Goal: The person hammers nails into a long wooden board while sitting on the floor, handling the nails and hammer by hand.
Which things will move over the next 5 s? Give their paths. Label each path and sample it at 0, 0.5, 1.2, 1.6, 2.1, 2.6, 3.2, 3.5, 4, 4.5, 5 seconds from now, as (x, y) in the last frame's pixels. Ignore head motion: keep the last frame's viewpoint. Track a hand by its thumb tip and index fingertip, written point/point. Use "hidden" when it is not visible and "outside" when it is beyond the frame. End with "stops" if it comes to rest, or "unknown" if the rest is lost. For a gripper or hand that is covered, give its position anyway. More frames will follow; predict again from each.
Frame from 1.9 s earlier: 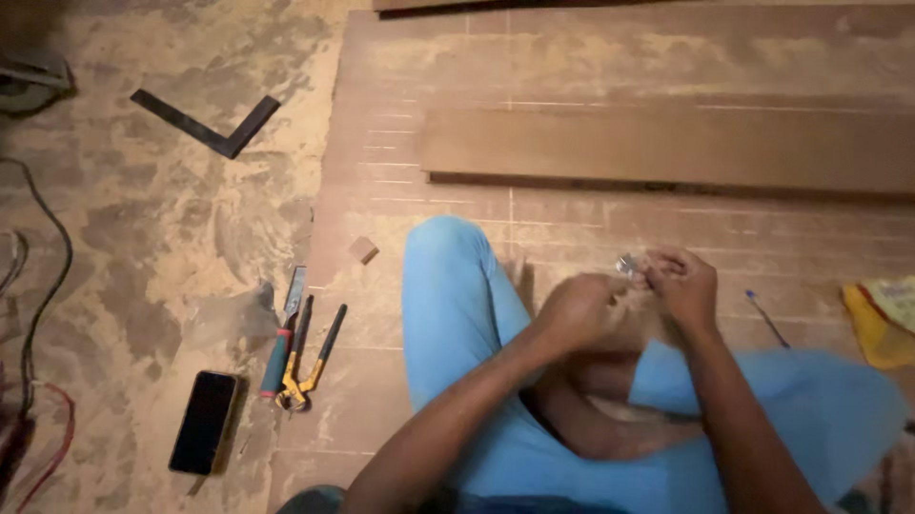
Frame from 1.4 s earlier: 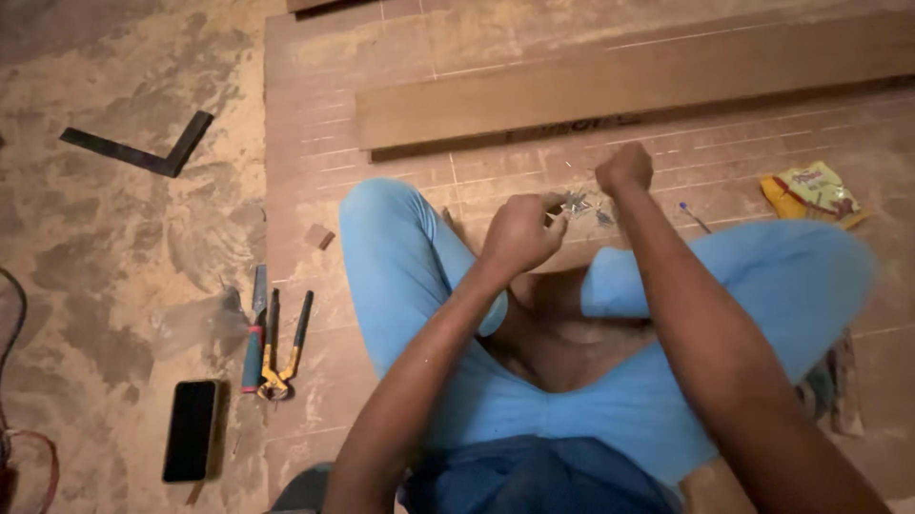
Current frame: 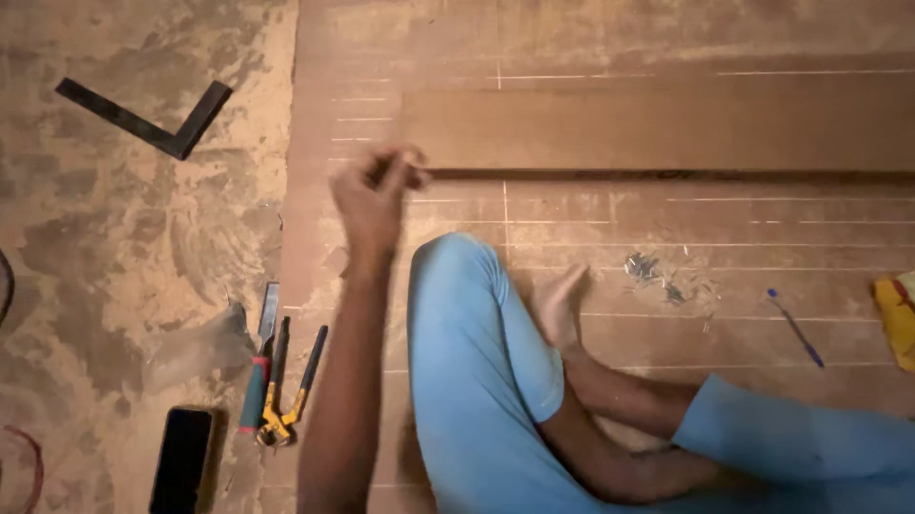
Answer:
wooden-handled hammer: hidden hidden hidden (542, 135) (482, 146) (476, 155) (508, 127) (483, 133) (485, 136) (485, 138) (525, 107)
small metal nail: (422, 167) (430, 138) (429, 129) stops
left hand: (407, 159)/(414, 157) (434, 141)/(434, 136) (441, 143)/(430, 121) (441, 146)/(430, 126) (445, 148)/(430, 120) (446, 151)/(427, 120) (425, 133)/(413, 139) (432, 134)/(418, 135) (432, 135)/(423, 140) (437, 144)/(428, 144) (432, 144)/(423, 147)
right hand: (726, 330)/(718, 310) (737, 335)/(740, 316) (694, 289)/(712, 268) (540, 194)/(559, 142) (507, 200)/(496, 146) (505, 207)/(489, 153) (525, 182)/(526, 130) (508, 182)/(497, 131) (515, 192)/(495, 143) (508, 184)/(497, 135) (535, 168)/(550, 120)

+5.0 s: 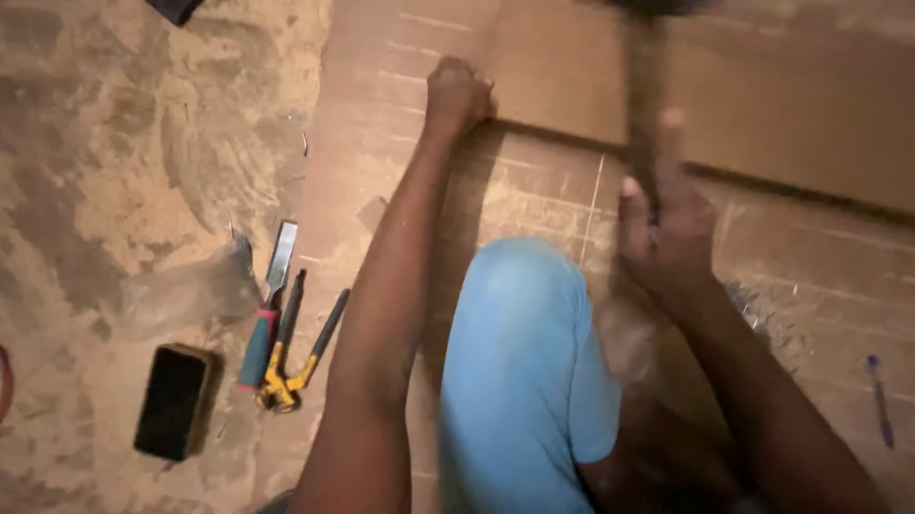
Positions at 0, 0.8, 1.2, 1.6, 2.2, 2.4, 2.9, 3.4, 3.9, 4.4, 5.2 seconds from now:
wooden-handled hammer: (645, 107) (557, 160) outside outside outside outside (827, 222) (796, 243) (803, 246) (803, 250) (783, 240)
small metal nail: hidden hidden hidden hidden hidden hidden hidden (597, 180) (563, 189) (540, 209) (609, 143)
left hand: (486, 103)/(473, 105) (486, 104)/(473, 100) (656, 170)/(647, 169) (764, 368)/(756, 361) (768, 295)/(772, 288) (646, 167)/(637, 166) (581, 140)/(588, 137) (586, 176)/(588, 181) (560, 195)/(558, 194) (528, 210)/(542, 208) (600, 147)/(608, 140)
right hand: (637, 195)/(678, 135) (586, 229)/(573, 164) (878, 342)/outside outside outside outside (777, 306)/(852, 240) (753, 324)/(816, 263) (754, 328)/(817, 271) (755, 329)/(819, 272) (735, 323)/(806, 260)

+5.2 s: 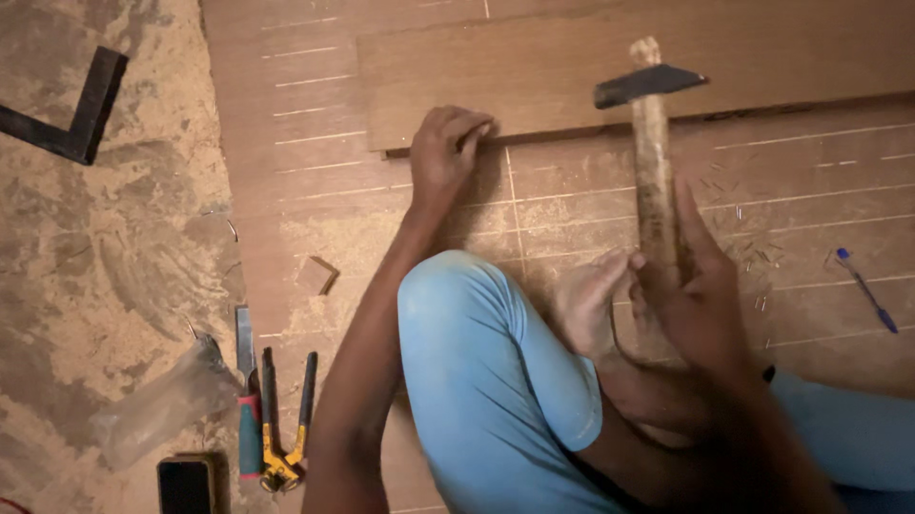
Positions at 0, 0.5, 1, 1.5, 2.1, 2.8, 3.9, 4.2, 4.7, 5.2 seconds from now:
wooden-handled hammer: (653, 168) (609, 163) (547, 154) (542, 159) (538, 158) (592, 141) (533, 127) (514, 146) (531, 119) (557, 132)
left hand: (483, 130)/(487, 122) (490, 128)/(483, 95) (497, 128)/(482, 97) (499, 129)/(480, 93) (498, 130)/(477, 86) (469, 157)/(430, 74) (465, 153)/(421, 78) stops
right hand: (637, 257)/(680, 181) (607, 240)/(638, 169) (568, 228)/(572, 158) (563, 231)/(567, 162) (566, 234)/(563, 162) (599, 220)/(620, 149) (572, 209)/(564, 141) (547, 215)/(532, 146) (571, 180)/(552, 115) (582, 191)/(585, 138)

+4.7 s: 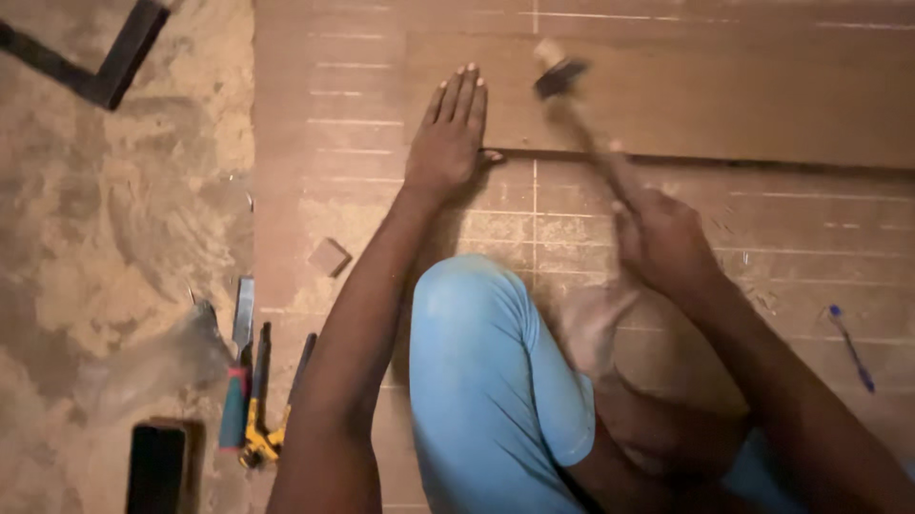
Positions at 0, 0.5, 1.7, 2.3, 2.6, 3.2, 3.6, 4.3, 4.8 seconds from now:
wooden-handled hammer: (592, 143) (613, 160) (574, 176) (839, 228) outside outside outside (702, 205) (669, 196)
small metal nail: hidden hidden hidden hidden hidden (729, 290) (717, 240) (613, 158) (609, 156)
left hand: (504, 159)/(476, 78) (502, 162)/(476, 82) (511, 155)/(489, 71) (492, 159)/(476, 97) (664, 273)/(663, 268) (727, 292)/(705, 304) (710, 230)/(713, 228) (608, 156)/(596, 116) (607, 159)/(592, 115)
right hand: (617, 210)/(616, 144) (625, 223)/(644, 172) (610, 238)/(597, 179) (821, 299)/(881, 231) outside outside (912, 397)/outside (694, 278)/(726, 214) (674, 270)/(694, 206)

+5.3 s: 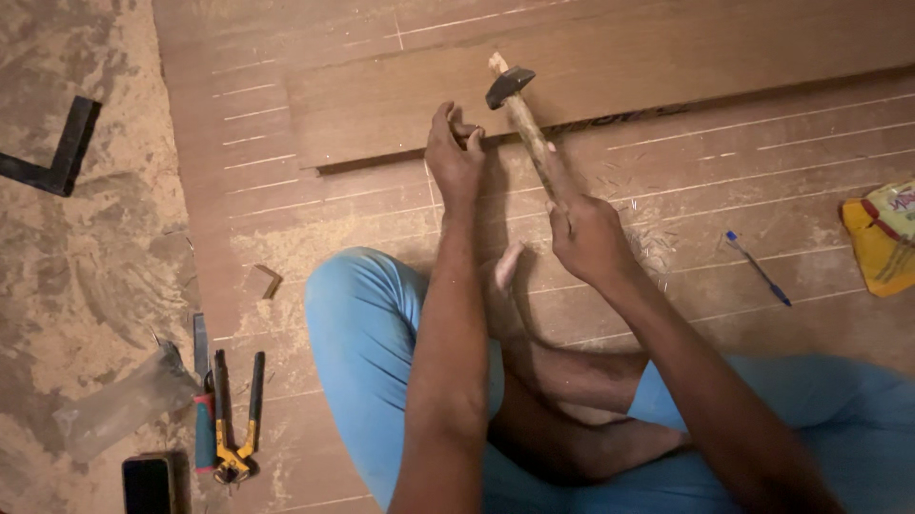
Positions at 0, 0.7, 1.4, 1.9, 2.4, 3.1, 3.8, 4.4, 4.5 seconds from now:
wooden-handled hammer: (535, 143) (519, 152) (573, 126) (513, 141) (506, 146) (547, 127) (523, 113) (523, 156) (556, 164)
left hand: (478, 132)/(450, 102) (478, 134)/(449, 95) (454, 171)/(456, 83) (452, 146)/(446, 82) (453, 151)/(435, 78) (452, 151)/(434, 79) (450, 150)/(429, 77) (459, 155)/(440, 76) (459, 165)/(443, 88)
right hand: (558, 211)/(554, 144) (555, 218)/(540, 155) (588, 199)/(598, 131) (556, 207)/(537, 146) (551, 206)/(526, 148) (560, 192)/(566, 137) (559, 181)/(561, 113) (551, 223)/(542, 164) (581, 231)/(583, 179)

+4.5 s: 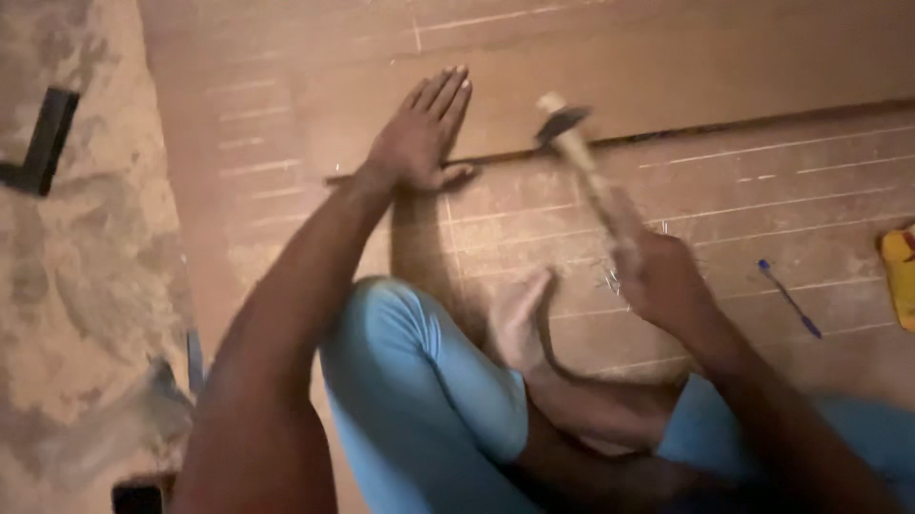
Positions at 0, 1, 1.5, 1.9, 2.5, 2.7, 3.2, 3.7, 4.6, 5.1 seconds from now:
wooden-handled hammer: (590, 174) (840, 189) (775, 193) (703, 169) (627, 159) (632, 153) (623, 161) (646, 153) (618, 161) (653, 140)
left hand: (478, 168)/(464, 80) (657, 195)/(665, 184) (578, 115)/(584, 106) (577, 124)/(582, 116) (577, 127)/(582, 91) (578, 124)/(581, 90) (582, 125)/(584, 89) (555, 157)/(561, 56) (557, 135)/(545, 45) (556, 136)/(544, 46)
right hand: (615, 248)/(620, 191) (787, 268)/(860, 208) (741, 266)/(799, 205) (685, 250)/(738, 177) (625, 242)/(649, 172) (626, 239)/(657, 167) (624, 240)/(647, 171) (637, 237)/(669, 169) (627, 232)/(641, 166) (662, 230)/(674, 166)

